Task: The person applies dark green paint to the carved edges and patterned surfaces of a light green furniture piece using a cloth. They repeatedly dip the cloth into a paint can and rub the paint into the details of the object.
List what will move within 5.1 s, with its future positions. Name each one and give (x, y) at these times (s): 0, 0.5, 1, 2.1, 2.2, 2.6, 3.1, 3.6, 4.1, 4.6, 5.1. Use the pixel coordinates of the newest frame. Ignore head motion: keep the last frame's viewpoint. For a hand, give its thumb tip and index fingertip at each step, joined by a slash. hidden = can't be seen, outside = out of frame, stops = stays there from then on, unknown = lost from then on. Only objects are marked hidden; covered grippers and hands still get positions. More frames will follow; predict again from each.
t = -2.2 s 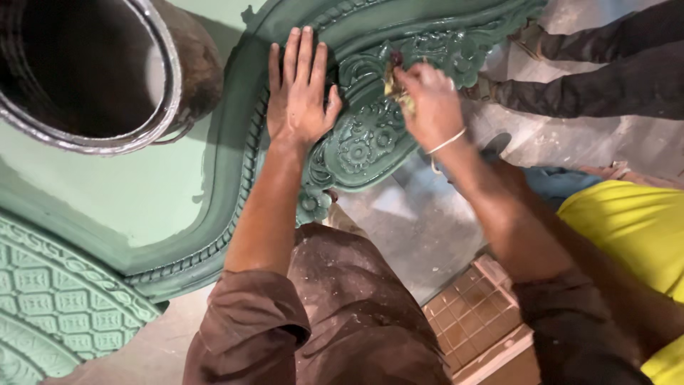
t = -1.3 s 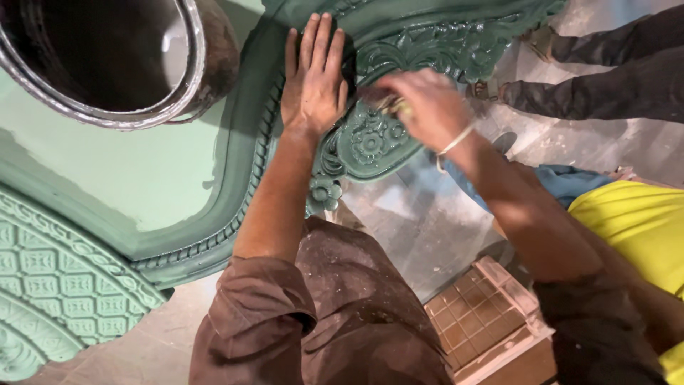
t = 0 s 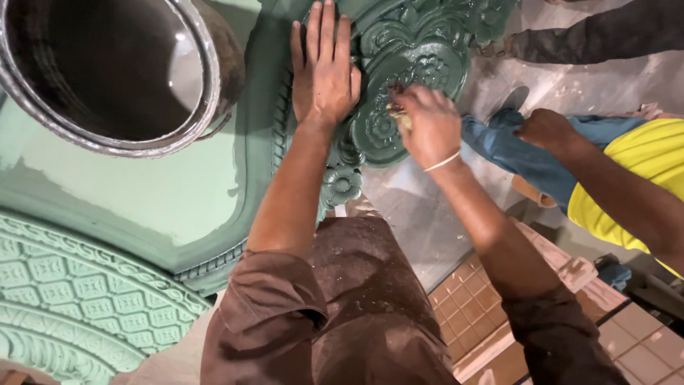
brown striped patterned cloth: (399, 109) (403, 97) (409, 91) (412, 71) (420, 101) (417, 64) (397, 69) (361, 25) outside (459, 43) (436, 70)
left hand: (354, 67)/(342, 17) (353, 60)/(344, 10) (357, 58)/(347, 5) (334, 10)/outside (329, 17)/outside (324, 17)/outside outside unknown
right hand: (401, 125)/(399, 102) (403, 115)/(401, 82) (409, 107)/(404, 85) (405, 49)/(404, 14) (422, 68)/(407, 60) (427, 15)/(401, 19) (423, 2)/(383, 15) outside outside outside (451, 24)/(431, 27)

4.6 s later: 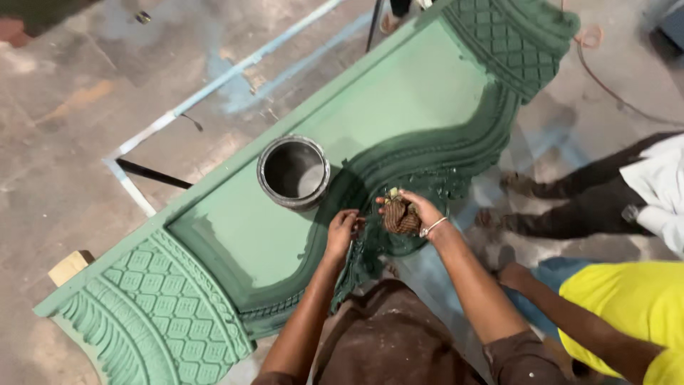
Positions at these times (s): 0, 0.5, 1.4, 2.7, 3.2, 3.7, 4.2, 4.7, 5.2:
brown striped patterned cloth: (400, 214) (401, 241) (402, 226) (382, 215) (381, 215) (387, 219) (393, 213) (399, 206) (385, 217)
left hand: (354, 206)/(359, 205) (369, 216)/(365, 206) (369, 214)/(362, 187) (365, 231)/(357, 206) stops
right hand: (404, 184)/(388, 190) (405, 217)/(398, 221) (401, 216)/(399, 204) (387, 220)/(382, 211) (384, 219)/(381, 215) (387, 222)/(382, 217) (381, 224)/(374, 215) (399, 214)/(394, 200) (387, 214)/(385, 212)

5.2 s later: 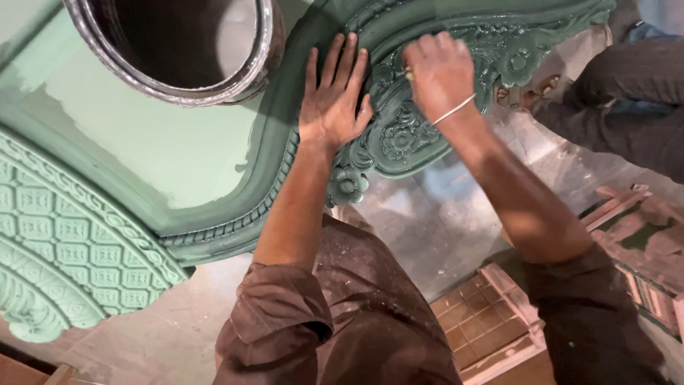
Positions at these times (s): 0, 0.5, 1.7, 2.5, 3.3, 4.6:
brown striped patterned cloth: (408, 73) (399, 67) (399, 83) (542, 54) (531, 40) (505, 27)
right hand: (413, 68)/(410, 63) (419, 70)/(410, 53) (403, 79)/(401, 70) (544, 66)/(557, 28) (525, 39)/(532, 25) (503, 36)/outside

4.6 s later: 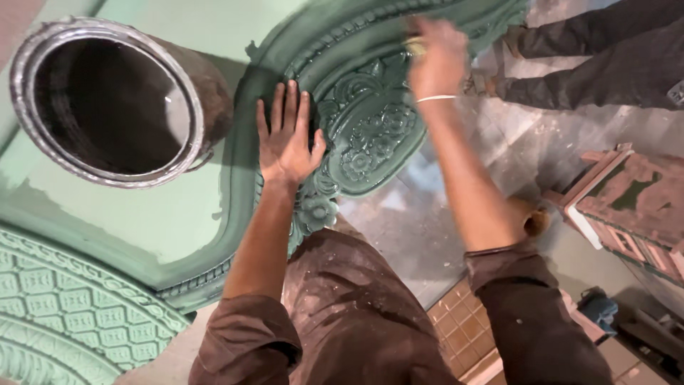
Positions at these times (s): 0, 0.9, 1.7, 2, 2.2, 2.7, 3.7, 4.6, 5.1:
brown striped patterned cloth: (415, 45) (385, 135) (392, 130) (374, 135) (372, 138) (367, 129) (356, 167) (425, 113) (340, 188)
left hand: (318, 132)/(301, 90) (315, 129)/(298, 89) (312, 126)/(294, 85) (309, 125)/(292, 85) (306, 127)/(289, 87) (302, 124)/(284, 83) stops
right hand: (417, 52)/(412, 19) (386, 138)/(377, 128) (385, 128)/(390, 116) (375, 130)/(375, 122) (365, 131)/(369, 122) (356, 137)/(364, 133) (356, 166)/(366, 143) (418, 123)/(435, 106) (339, 194)/(348, 179)

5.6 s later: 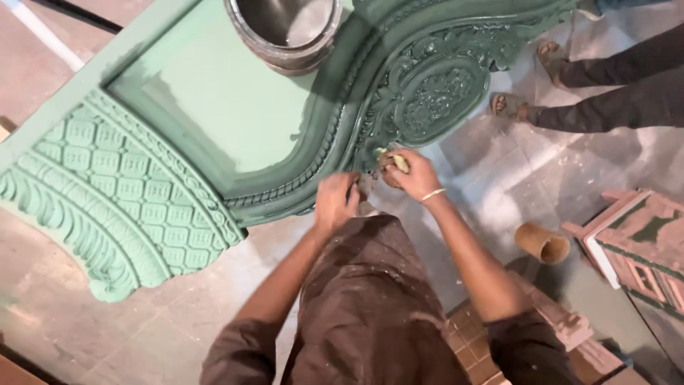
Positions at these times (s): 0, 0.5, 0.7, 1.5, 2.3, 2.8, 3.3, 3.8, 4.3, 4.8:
brown striped patterned cloth: (392, 167) (384, 185) (373, 193) (293, 166) (267, 154) (214, 211) (234, 249) (289, 269) (305, 228) (338, 210)
left hand: (355, 188)/(355, 177) (368, 188)/(366, 177) (365, 179)/(363, 167) (266, 174)/(275, 167) (186, 149)/(203, 137) (187, 226)/(193, 197) (206, 222)/(214, 214) (248, 234)/(253, 217) (209, 283)/(209, 245) (194, 87)/(198, 73)
right hand: (389, 166)/(391, 153) (390, 182)/(384, 163) (384, 195)/(391, 165) (272, 202)/(284, 179) (352, 167)/(355, 161) (271, 205)/(284, 202) (324, 242)/(334, 238) (360, 252)/(380, 247) (397, 241)/(395, 219) (428, 230)/(436, 194)

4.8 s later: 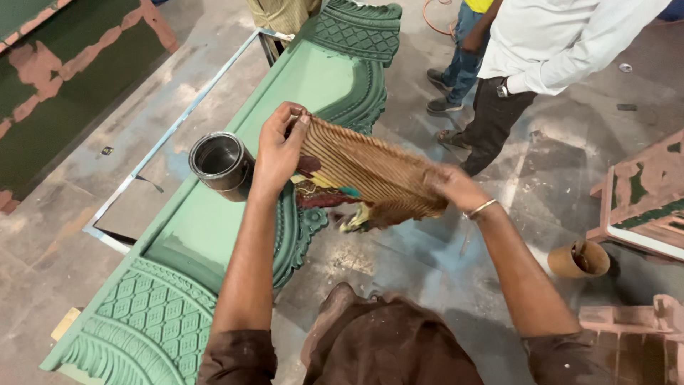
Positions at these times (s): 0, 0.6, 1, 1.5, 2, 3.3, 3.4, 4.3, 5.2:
brown striped patterned cloth: (363, 176) (356, 178) (364, 166) (370, 229) (363, 226) (396, 241) (394, 244) (382, 228) (372, 216)
left hand: (306, 119)/(305, 120) (267, 98)/(269, 101) (237, 112)/(240, 115) (306, 190)/(309, 189) (318, 213)/(351, 216) (376, 239)/(376, 230) (379, 240)/(380, 230) (370, 213)/(361, 199) (358, 220)/(359, 215)
right hand: (423, 182)/(419, 172) (435, 223)/(440, 221) (469, 181)/(452, 174) (417, 200)/(410, 195) (381, 232)/(370, 193) (417, 234)/(406, 228) (422, 236)/(417, 227) (398, 218)/(384, 220) (374, 218)/(373, 200)

